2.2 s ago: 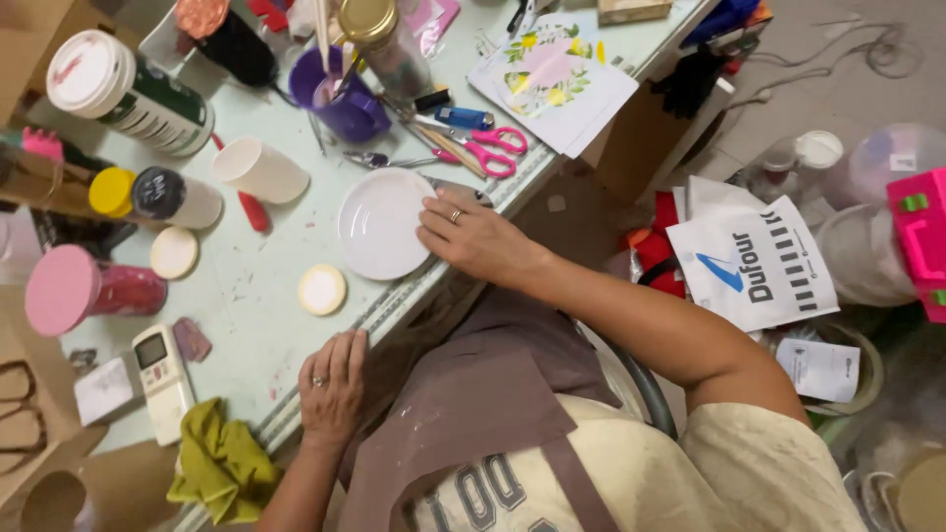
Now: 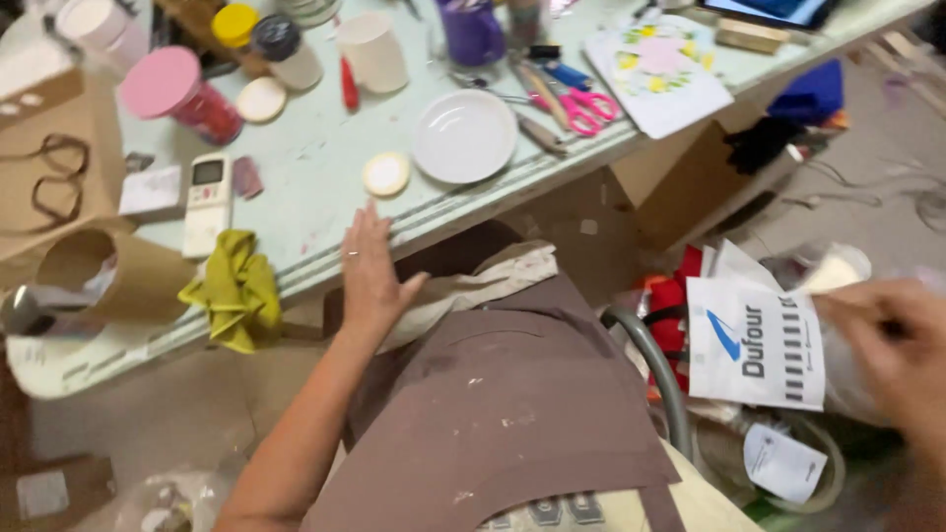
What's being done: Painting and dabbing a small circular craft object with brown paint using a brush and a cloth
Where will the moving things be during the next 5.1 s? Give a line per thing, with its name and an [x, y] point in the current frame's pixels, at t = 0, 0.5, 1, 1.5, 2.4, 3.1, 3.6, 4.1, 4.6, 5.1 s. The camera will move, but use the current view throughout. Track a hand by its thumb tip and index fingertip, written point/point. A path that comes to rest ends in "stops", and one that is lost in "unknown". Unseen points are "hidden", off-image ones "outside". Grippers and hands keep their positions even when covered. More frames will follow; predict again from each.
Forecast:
white plastic saucer: [464, 136] [464, 136] [429, 153] [410, 158] [410, 158] [410, 158] [410, 158] [410, 158] [413, 155] [374, 154]
beige paint packet: hidden [364, 265] [286, 273] [320, 225] [385, 243] [357, 213] [261, 250] [264, 295] [358, 186] [329, 197]
black binder clip: hidden [412, 251] [296, 257] [358, 210] [455, 174] [493, 100] stops
paint-stained white palette: hidden hidden hidden hidden hidden hidden hidden hidden [581, 37] [504, 155]
left hand: [423, 280]/[394, 222] [377, 267]/[368, 255] [286, 269]/[274, 261] [330, 219]/[329, 215] [390, 240]/[373, 250] [361, 208]/[360, 198] [237, 244]/[262, 243] [257, 248]/[281, 250] [353, 144]/[361, 171] [329, 152]/[334, 177]
right hand: [753, 298]/[757, 287] [446, 186]/[444, 158] [421, 196]/[412, 184] [398, 198]/[385, 173] [453, 151]/[453, 144] [389, 222]/[382, 188] unknown

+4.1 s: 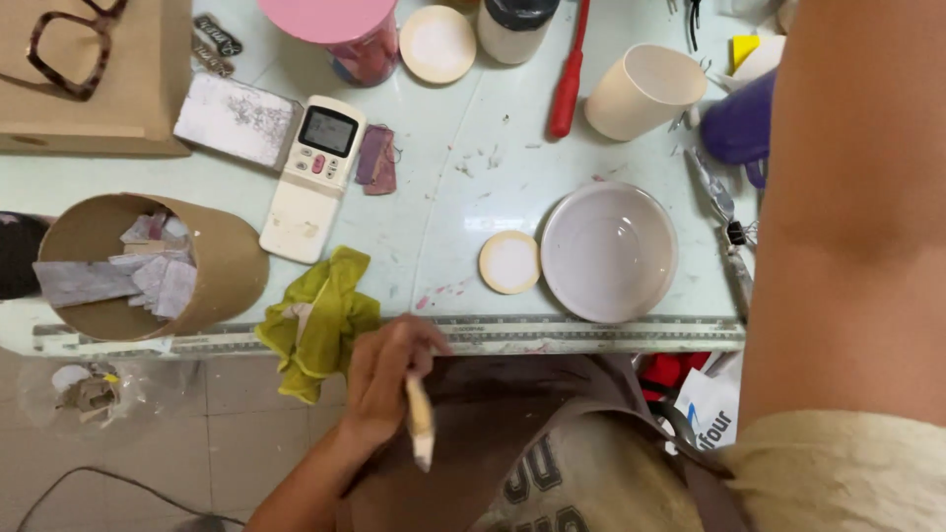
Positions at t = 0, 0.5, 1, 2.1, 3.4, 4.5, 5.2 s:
white plastic saucer: [609, 253] [617, 251] [587, 245] [449, 182] [607, 78] [622, 72] [622, 72]
beige paint packet: [420, 420] [540, 260] [512, 276] [390, 271] [582, 149] [462, 145] [565, 204]
paint-stained white palette: hidden [843, 181] [727, 326] [664, 278] [664, 278] [660, 262] [602, 193]
white plastic cup: [645, 92] [645, 92] [645, 92] [645, 92] [643, 32] [625, 55] [625, 55]
red screwdriver: [569, 81] [569, 81] [569, 81] [586, 30] hidden hidden hidden
left hand: [422, 337]/[445, 345] [574, 224]/[543, 232] [548, 232]/[526, 248] [411, 199]/[411, 222] [581, 128]/[606, 146] [465, 64]/[516, 104] [533, 139]/[560, 170]

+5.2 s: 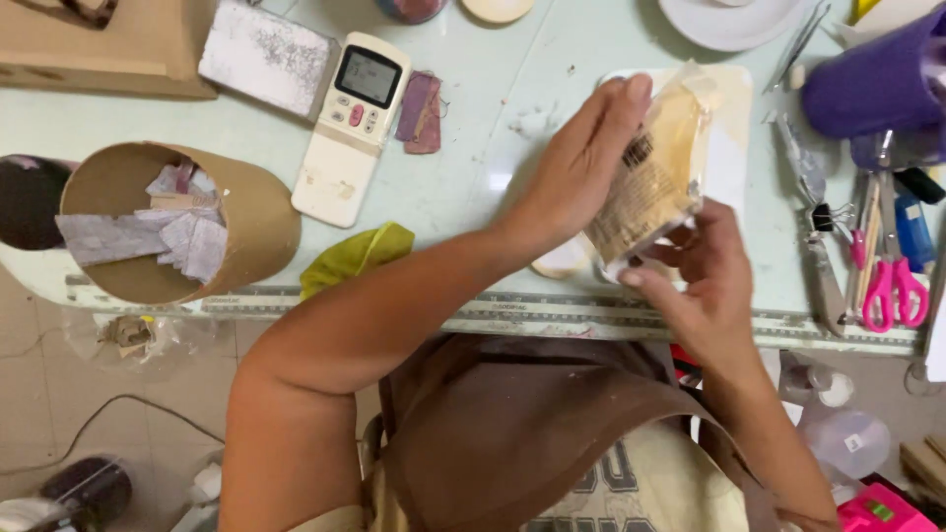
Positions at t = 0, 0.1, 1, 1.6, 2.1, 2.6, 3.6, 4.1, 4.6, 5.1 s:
beige paint packet: [653, 174] [680, 169] [697, 273] [731, 290] [753, 276] [749, 274] [736, 278] [730, 280] [734, 286] [735, 273]
paint-stained white palette: [695, 163] [671, 142] stops
left hand: [640, 91]/[651, 131] [671, 118]/[669, 159] [717, 219]/[720, 217] [734, 267]/[735, 254] [737, 228]/[733, 226] [723, 244]/[727, 243] [755, 253]/[751, 253] [757, 251]/[760, 244] [757, 250]/[753, 242] [756, 238]/[756, 234]
right hand: [636, 266]/[670, 200] [629, 242]/[644, 219] [683, 307]/[701, 276] [732, 306]/[708, 255] [728, 297]/[732, 274] [739, 283]/[730, 304] [767, 263]/[752, 269] [705, 300]/[701, 321] [723, 286]/[729, 275] [714, 275]/[733, 259]

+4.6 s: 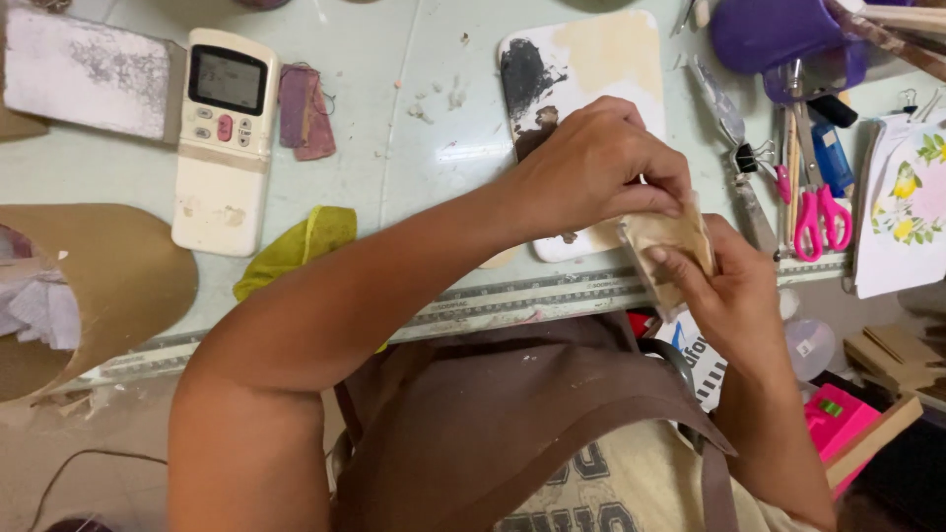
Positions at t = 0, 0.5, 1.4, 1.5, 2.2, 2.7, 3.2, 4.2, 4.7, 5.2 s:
beige paint packet: [668, 254] [667, 241] [664, 208] [664, 208] [664, 203] [693, 235] [757, 228] [647, 279] [650, 255] [621, 235]
left hand: [684, 217]/[679, 208] [681, 205]/[680, 202] [645, 185]/[651, 192] [639, 183]/[651, 190] [612, 181]/[639, 192] [689, 180]/[702, 122] [734, 225]/[717, 182] [673, 237]/[653, 237] [596, 304]/[616, 263] [600, 294]/[611, 259]
right hand: [659, 253]/[664, 240] [650, 243]/[665, 222] [645, 206]/[639, 214] [643, 203]/[644, 219] [642, 203]/[647, 204] [683, 203]/[689, 203] [731, 223]/[744, 209] [686, 228]/[690, 227] [649, 212]/[653, 212] [618, 200]/[626, 205]

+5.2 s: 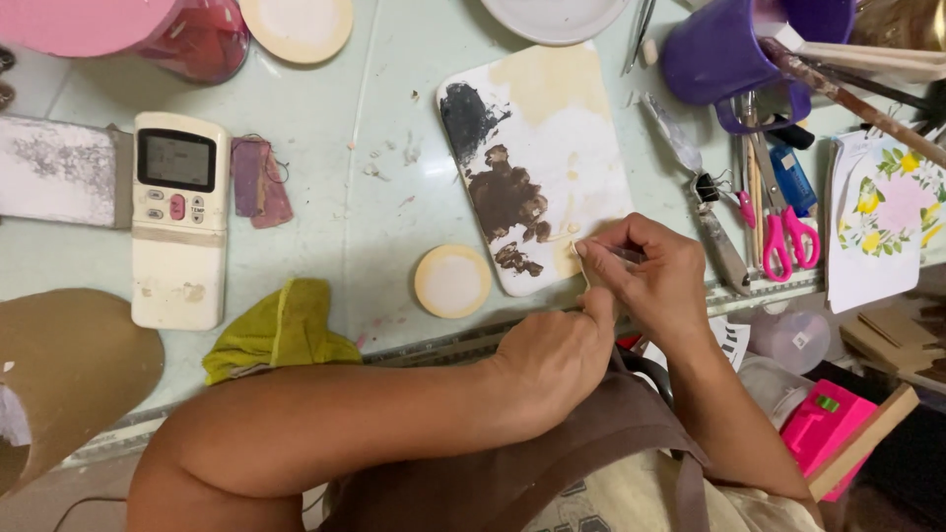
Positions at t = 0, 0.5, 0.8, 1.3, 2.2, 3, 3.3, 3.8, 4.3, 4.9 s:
beige paint packet: [591, 278] [608, 344] [638, 349] [670, 364] [688, 366] [702, 366] [682, 356] [669, 351] [677, 362] [695, 372]
black binder clip: [707, 188] [707, 188] [707, 188] [707, 188] [707, 188] [707, 188] [710, 190] [671, 308] [670, 312] [673, 325]
left hand: [577, 335]/[585, 298] [580, 360]/[580, 309] [634, 342]/[618, 327] [695, 342]/[687, 321] [693, 352]/[698, 341] [689, 348]/[687, 332] [676, 332]/[667, 325] [658, 325]/[662, 315] [670, 335]/[668, 327] [682, 344]/[680, 336]
right hand: [583, 246]/[592, 251] [584, 251]/[602, 257] [636, 259]/[646, 262] [706, 335]/[731, 315] [721, 343]/[706, 344] [728, 244]/[749, 224] [736, 191]/[754, 196] [715, 350]/[738, 299] [709, 341]/[720, 318] [740, 358]/[739, 345]

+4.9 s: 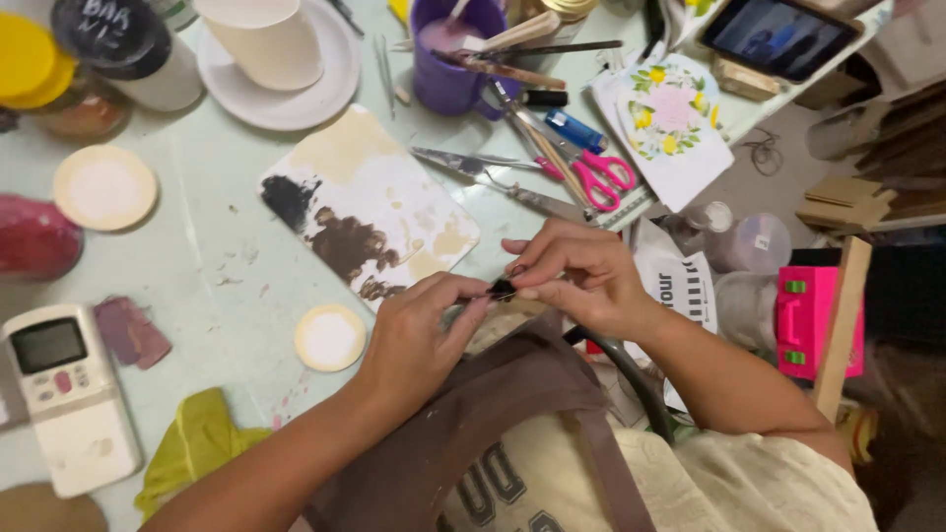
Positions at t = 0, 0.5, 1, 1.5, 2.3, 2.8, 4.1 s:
beige paint packet: [503, 319] [494, 321] [503, 321] [493, 317] [365, 54] [327, 75] [347, 23]
black binder clip: [501, 290] [492, 286] [494, 299] [499, 296] hidden hidden outside
small round cream-rimmed disc: [330, 338] [330, 338] [330, 338] [330, 338] [330, 338] [330, 338] [257, 235]
long paintbrushes: [517, 66] [517, 66] [517, 66] [517, 66] [517, 66] hidden [526, 16]
left hand: [488, 302]/[488, 297] [477, 295]/[481, 287] [484, 306]/[489, 295] [477, 311]/[485, 297] [206, 247]/[161, 178] [333, 307]/[290, 264] [264, 250]/[217, 223]
right hand: [519, 292]/[518, 282] [513, 287]/[514, 276] [516, 298]/[513, 289] [520, 315]/[504, 255] [398, 10]/outside [395, 65]/[337, 20] [557, 7]/[551, 3]

